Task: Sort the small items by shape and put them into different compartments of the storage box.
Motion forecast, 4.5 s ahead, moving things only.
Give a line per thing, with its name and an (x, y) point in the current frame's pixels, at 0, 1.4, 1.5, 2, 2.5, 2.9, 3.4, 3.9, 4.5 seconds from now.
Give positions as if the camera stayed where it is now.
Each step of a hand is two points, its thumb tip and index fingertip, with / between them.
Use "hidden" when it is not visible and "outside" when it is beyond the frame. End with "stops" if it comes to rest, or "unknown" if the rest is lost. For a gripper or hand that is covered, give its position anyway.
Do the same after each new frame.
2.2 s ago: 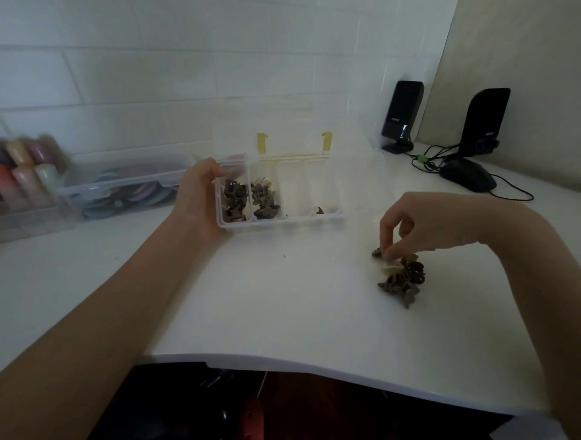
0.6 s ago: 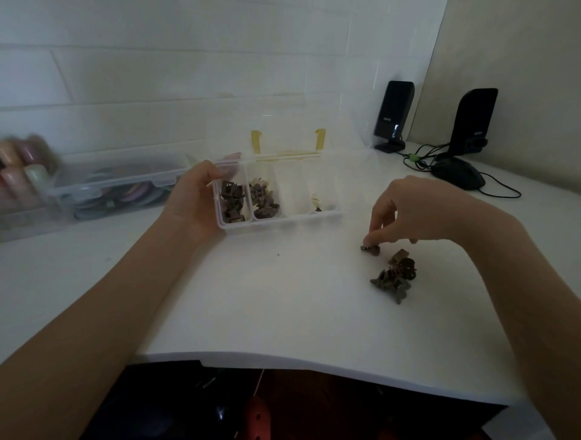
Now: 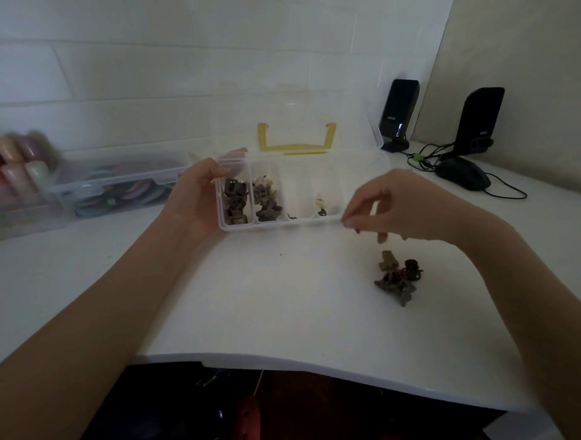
small dark hair clip: (411, 265) (411, 265) (411, 265) hidden hidden hidden (335, 199) (367, 188) (368, 215)
tan claw hair clip: (388, 260) (388, 260) (388, 260) (386, 257) (322, 249) stops
dark reddish-brown claw hair clip: (413, 274) (413, 274) (413, 274) (380, 257) (350, 241) (350, 250) (328, 249) stops
brown rounded claw hair clip: (386, 282) (386, 282) (386, 282) (363, 266) (338, 249) (334, 253) (330, 257) stops
right hand: (346, 223)/(345, 224) (335, 221)/(333, 223) (346, 245)/(353, 241) (374, 294)/(377, 264) (330, 272)/(310, 235) (350, 255)/(320, 239) (340, 203)/(333, 189) (365, 176)/(364, 175) (347, 192)/(348, 196)

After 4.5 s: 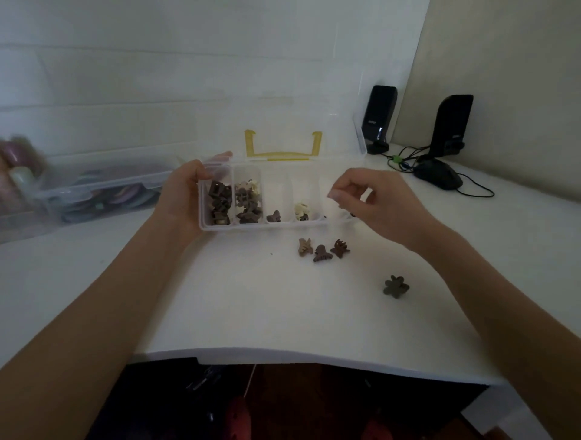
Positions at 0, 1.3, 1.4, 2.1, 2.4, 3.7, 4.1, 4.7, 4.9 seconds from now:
clear storage box with yellow handle: (285, 180) (284, 181) (284, 181) (286, 180) (284, 180) (283, 179) (290, 182) (293, 183) (302, 185)
tan claw hair clip: (305, 247) hidden hidden (330, 188) (333, 187) (325, 217) (330, 218) (316, 191) (296, 206)
left hand: (213, 176)/(235, 156) (219, 178)/(238, 159) (217, 179)/(237, 157) (209, 182)/(238, 158) (209, 182)/(239, 158) (208, 178)/(229, 155) (229, 176)/(235, 148) (224, 173)/(235, 151) (223, 181)/(236, 159)
right hand: (332, 193)/(333, 197) (287, 221)/(296, 200) (305, 201)/(311, 197) (325, 192)/(330, 183) (329, 187)/(332, 178) (341, 207)/(334, 203) (325, 213)/(326, 205) (319, 191)/(314, 183) (301, 211)/(298, 206)

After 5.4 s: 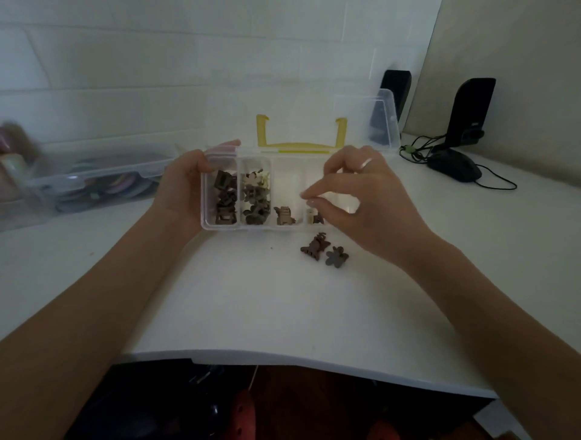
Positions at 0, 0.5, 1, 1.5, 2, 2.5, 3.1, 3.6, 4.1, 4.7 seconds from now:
clear storage box with yellow handle: (301, 174) (291, 169) (288, 168) (287, 170) (286, 170) (344, 180) (335, 180) (307, 173) (307, 175) (314, 175)
tan claw hair clip: (285, 216) (279, 210) (274, 214) (273, 211) (273, 211) (332, 224) (313, 216) (298, 210) (299, 214) (299, 220)
dark reddish-brown claw hair clip: (320, 241) (319, 240) (340, 188) (329, 214) hidden hidden hidden hidden hidden hidden
gray-brown flower hair clip: (337, 257) (337, 257) (337, 257) (337, 257) (328, 253) (311, 177) (291, 178) (265, 170) stops
brown rounded claw hair clip: (311, 249) (311, 249) (311, 249) (311, 249) (311, 249) (311, 249) (311, 249) (299, 256) (304, 221) (294, 209)
left hand: (217, 169)/(240, 148) (219, 163)/(232, 147) (206, 161)/(224, 142) (204, 168)/(234, 144) (205, 167)/(233, 142) (275, 178)/(286, 161) (271, 175)/(279, 165) (238, 168)/(256, 153) (239, 169)/(259, 147) (236, 178)/(263, 146)
right hand: (308, 198)/(301, 193) (323, 235)/(307, 230) (339, 185)/(339, 182) (316, 190)/(319, 202) (310, 247)/(324, 246) (316, 181)/(321, 174) (310, 188)/(294, 175) (287, 244)/(293, 239) (288, 225)/(290, 226) (313, 199)/(298, 183)

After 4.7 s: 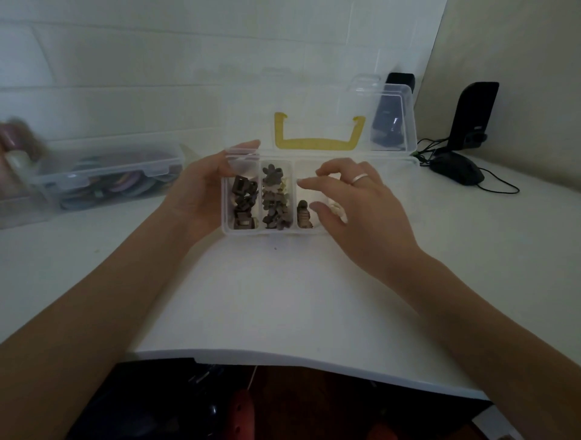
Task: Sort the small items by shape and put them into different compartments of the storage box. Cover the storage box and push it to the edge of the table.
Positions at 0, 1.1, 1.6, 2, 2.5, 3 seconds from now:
clear storage box with yellow handle: (320, 176) (315, 168) (307, 199) (304, 197) (309, 216) (307, 215)
tan claw hair clip: (304, 220) (304, 208) hidden hidden hidden hidden
dark reddish-brown claw hair clip: hidden (363, 208) (350, 221) (349, 216) (354, 241) (354, 238)
left hand: (244, 178)/(269, 146) (248, 169)/(243, 120) (242, 170)/(241, 162) (242, 159)/(251, 170) (272, 223)/(236, 178) (273, 223)/(236, 179)
right hand: (318, 200)/(303, 183) (414, 150)/(390, 158) (390, 165)/(406, 154) (391, 170)/(375, 170) (354, 220)/(387, 190) (354, 218)/(389, 188)

